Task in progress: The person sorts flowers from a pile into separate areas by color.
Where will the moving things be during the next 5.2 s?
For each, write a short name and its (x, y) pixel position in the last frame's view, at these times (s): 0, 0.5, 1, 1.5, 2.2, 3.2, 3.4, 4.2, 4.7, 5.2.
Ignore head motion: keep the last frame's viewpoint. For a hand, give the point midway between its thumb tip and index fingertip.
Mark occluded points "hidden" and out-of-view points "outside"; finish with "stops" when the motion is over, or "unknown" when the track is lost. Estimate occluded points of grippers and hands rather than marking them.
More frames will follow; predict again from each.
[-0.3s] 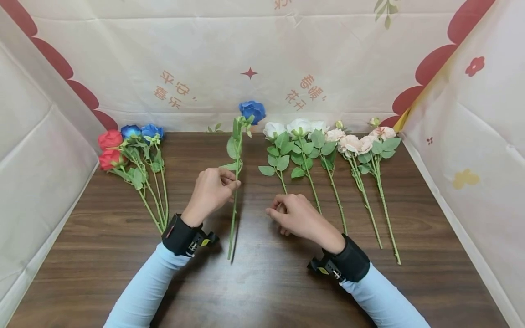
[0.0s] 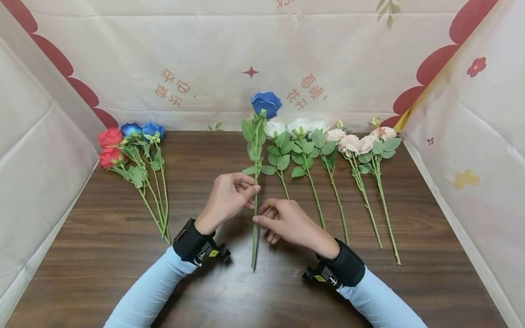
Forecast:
left hand: (266, 187) (268, 186) (267, 186) (248, 170) (246, 169) (249, 172) (248, 173) (171, 180) (174, 183) (174, 178)
right hand: (264, 218) (264, 223) (269, 223) (277, 208) (274, 203) (276, 197) (279, 191) (275, 195) stops

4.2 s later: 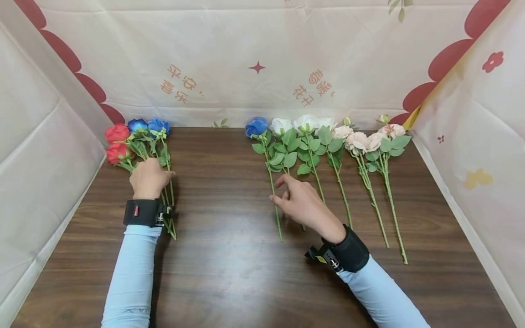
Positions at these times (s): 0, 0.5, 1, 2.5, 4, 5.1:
blue rose: (167, 159) (168, 157) (168, 152) (247, 160) (248, 162) (243, 166)
left hand: (176, 176) (180, 180) (180, 175) (258, 182) (236, 160) (219, 155)
right hand: (280, 193) (279, 194) (278, 195) (271, 201) (268, 201) (267, 196)

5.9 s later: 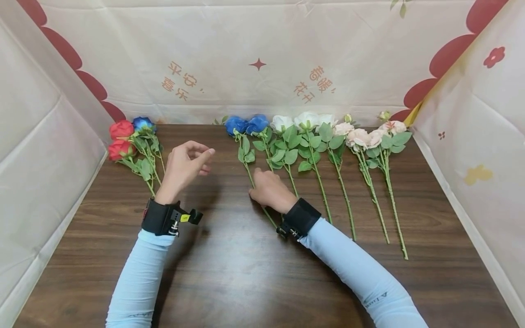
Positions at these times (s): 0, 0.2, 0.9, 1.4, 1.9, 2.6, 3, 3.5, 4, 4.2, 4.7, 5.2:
two-tone blue rose with dark leaves: (158, 152) (158, 152) (158, 152) (158, 152) (161, 151) (166, 154) (171, 150) (173, 136) (207, 143) (225, 143) (250, 147) (253, 147)
left hand: (220, 151) (220, 152) (209, 154) (175, 173) (172, 174) (177, 176) (182, 171) (184, 157) (215, 161) (233, 165) (261, 172) (264, 174)
right hand: (261, 184) (263, 183) (284, 180) (283, 182) (283, 183) (282, 183) (283, 183) (284, 182) (282, 183) (276, 186) (261, 198) (263, 199)

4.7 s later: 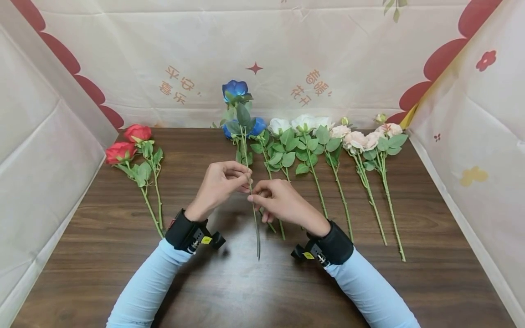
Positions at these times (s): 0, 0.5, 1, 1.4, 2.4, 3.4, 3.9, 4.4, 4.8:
two-tone blue rose with dark leaves: (245, 148) (248, 148) (244, 152) (225, 158) (215, 162) stops
left hand: (258, 174) (261, 176) (246, 166) (216, 152) (212, 153) (222, 158) (230, 164) (178, 166) (163, 178)
right hand: (258, 200) (260, 201) (261, 202) (246, 198) (242, 192) (257, 184) (276, 181) stops

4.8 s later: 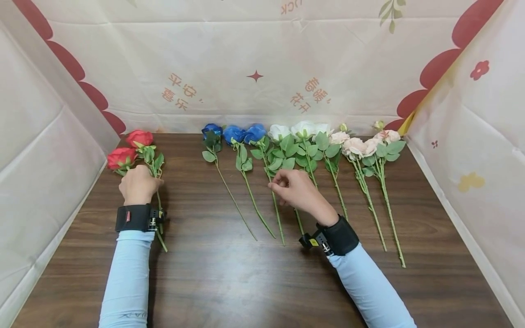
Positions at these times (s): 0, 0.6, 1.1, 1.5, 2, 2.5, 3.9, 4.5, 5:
red rose: (154, 166) (158, 166) (167, 157) (173, 152) (202, 154) (238, 163) (252, 164) (227, 165) (197, 164)
left hand: (165, 182) (165, 183) (174, 175) (179, 168) (210, 171) (247, 180) (259, 178) (185, 151) (173, 150)
right hand: (279, 187) (279, 187) (279, 188) (280, 187) (279, 187) (270, 194) (262, 204) (240, 200) (213, 193)

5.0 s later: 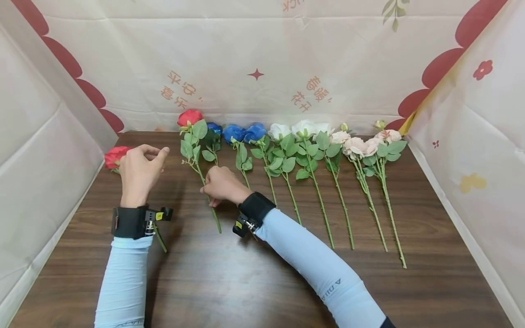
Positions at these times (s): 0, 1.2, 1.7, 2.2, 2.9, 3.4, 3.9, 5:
red rose: (198, 165) (204, 167) stops
red rose: (118, 169) (118, 169) (118, 169) (118, 169) (118, 169) (146, 187) (144, 186) (166, 170)
left hand: (173, 150) (180, 152) (212, 162) (239, 174) (158, 183) (153, 191) (153, 187) (162, 164)
right hand: (213, 193) (218, 188) (234, 185) (270, 187) (275, 189) stops

